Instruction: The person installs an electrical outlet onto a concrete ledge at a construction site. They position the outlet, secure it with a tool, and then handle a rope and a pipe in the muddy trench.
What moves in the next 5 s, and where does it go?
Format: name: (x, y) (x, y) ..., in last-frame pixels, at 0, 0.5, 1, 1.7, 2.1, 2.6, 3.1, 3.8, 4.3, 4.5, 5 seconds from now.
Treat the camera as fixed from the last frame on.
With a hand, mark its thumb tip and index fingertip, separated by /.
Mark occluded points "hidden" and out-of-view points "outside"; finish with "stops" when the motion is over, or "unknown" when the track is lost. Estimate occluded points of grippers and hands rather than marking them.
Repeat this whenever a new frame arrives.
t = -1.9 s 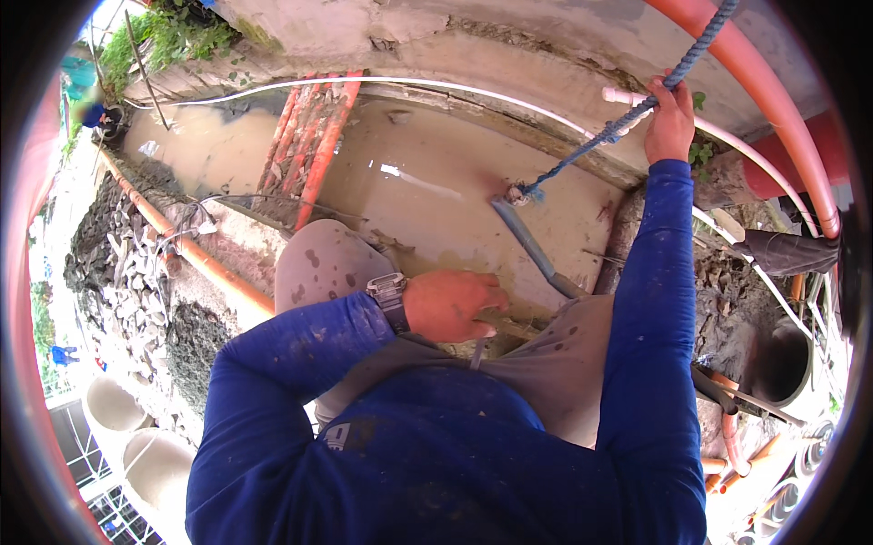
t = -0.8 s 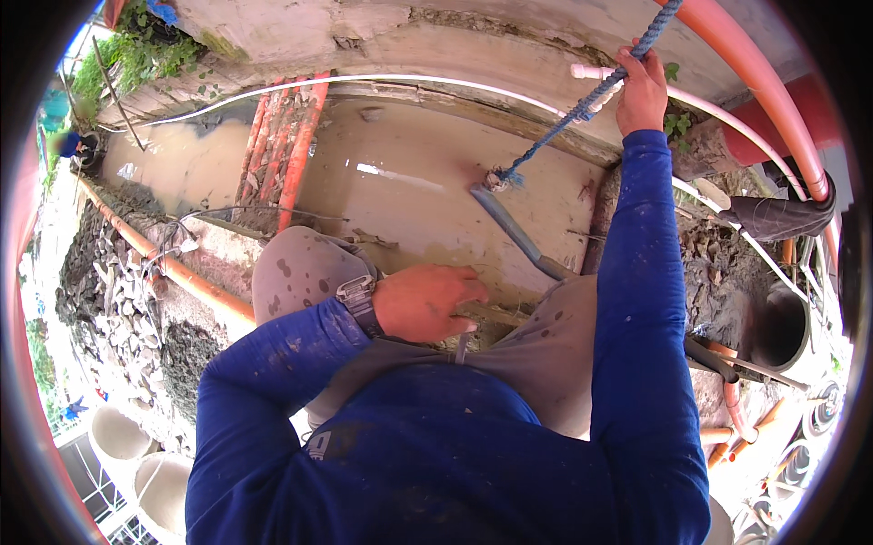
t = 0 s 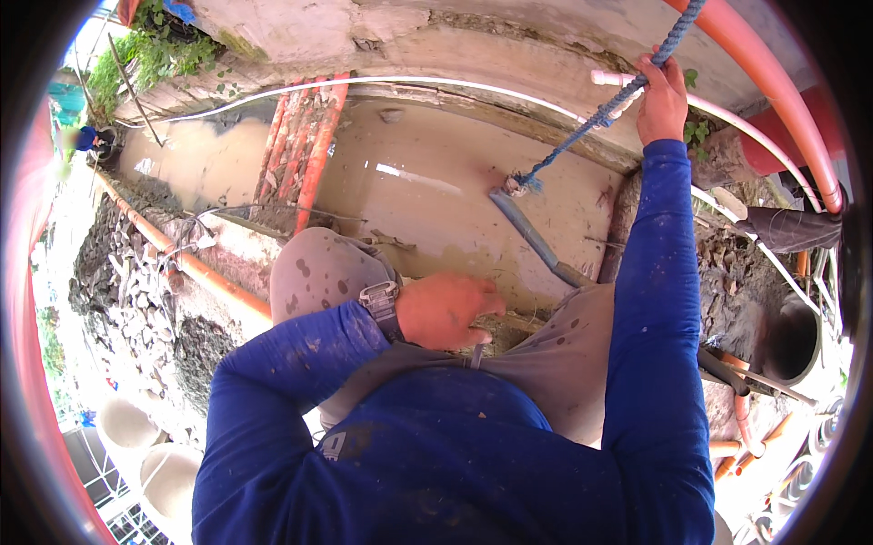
left hand: (483, 338)/(494, 314) (464, 359)/(471, 342) (467, 362)/(476, 338) (475, 354)/(488, 327) (480, 347)/(493, 320) (481, 346)/(496, 318) (481, 344)/(494, 316) (487, 338)/(500, 310) stops

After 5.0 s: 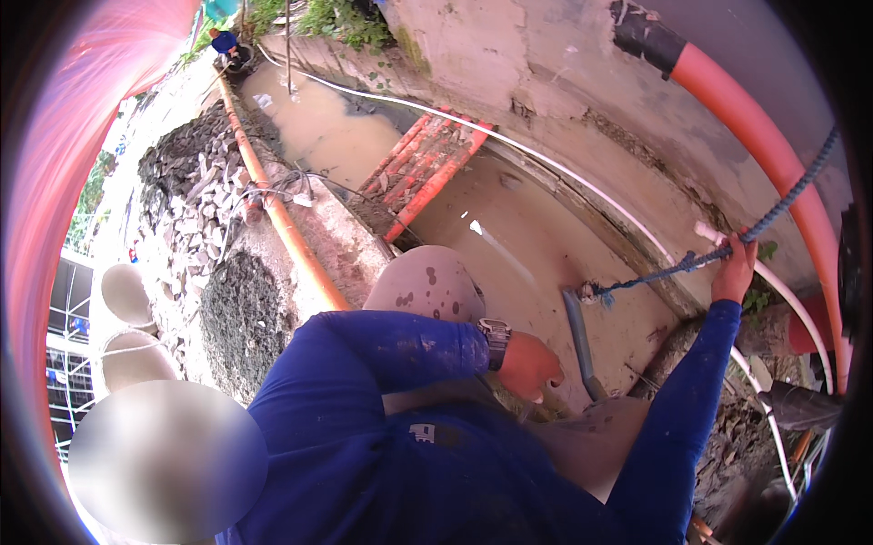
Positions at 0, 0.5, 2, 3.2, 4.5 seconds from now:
blue twisted rope: (707, 258) (706, 261) (686, 259) (709, 264) (706, 265)
left hand: (534, 399)/(551, 382) (536, 403)/(554, 386) (542, 401)/(555, 386) (549, 403)/(560, 387) (550, 407)/(565, 388)
right hand: (736, 236)/(740, 227) (730, 240)/(729, 236) (711, 235)/(718, 220) (724, 241)/(729, 231) (728, 243)/(733, 230)

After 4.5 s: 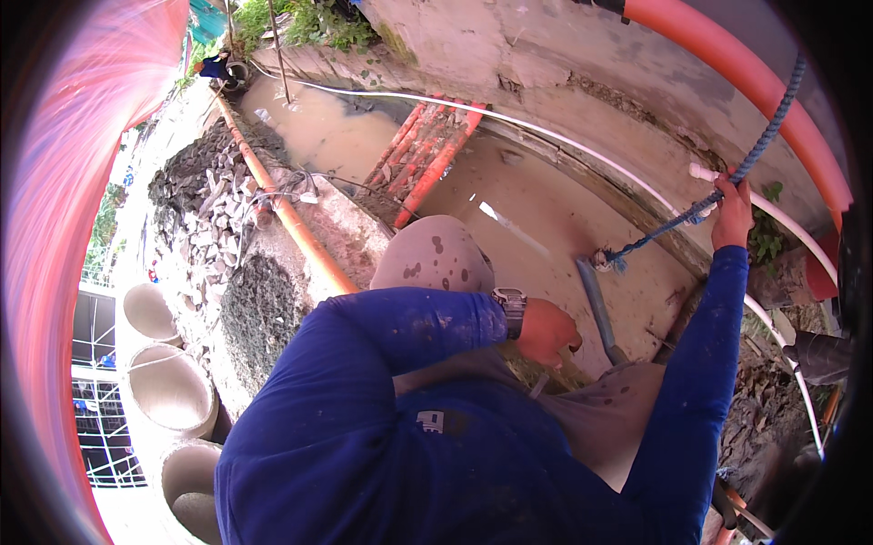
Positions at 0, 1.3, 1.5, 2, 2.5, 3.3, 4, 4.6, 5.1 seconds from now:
left hand: (555, 366)/(571, 346) (555, 363)/(570, 346) (552, 360)/(567, 341) (549, 343)/(563, 324) (552, 341)/(567, 323) (568, 375)/(593, 357) (567, 403)/(601, 388) (565, 404)/(592, 390) (571, 405)/(590, 388)

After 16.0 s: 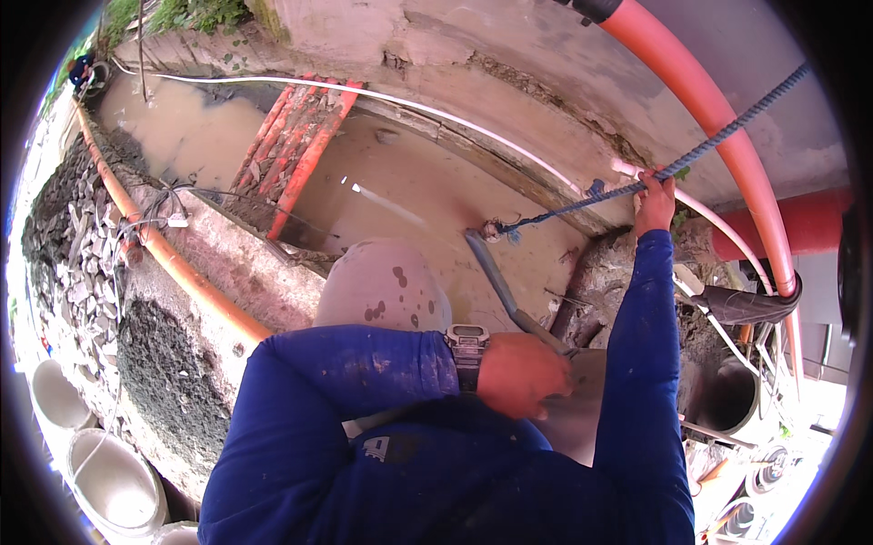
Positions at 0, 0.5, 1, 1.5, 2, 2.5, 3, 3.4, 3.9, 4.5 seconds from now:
blue twisted rope: (621, 191) (618, 190) (617, 190) (618, 191) (620, 190) (620, 190) (620, 188) (621, 188) (614, 185) (578, 147)
left hand: (536, 414)/(561, 391) (539, 409)/(560, 385) (537, 410)/(560, 387) (536, 412)/(560, 389) (535, 412)/(560, 387) (534, 412)/(559, 387) (532, 413)/(558, 388) (531, 414)/(559, 390) (524, 412)/(551, 390) (495, 408)/(523, 381)
right hand: (647, 175)/(657, 167) (644, 173)/(654, 163) (646, 174)/(656, 165) (644, 172)/(656, 164) (645, 173)/(656, 163) (643, 170)/(655, 162) (642, 170)/(655, 161) (640, 172)/(651, 164) (635, 163)/(645, 154) (602, 112)/(608, 112)

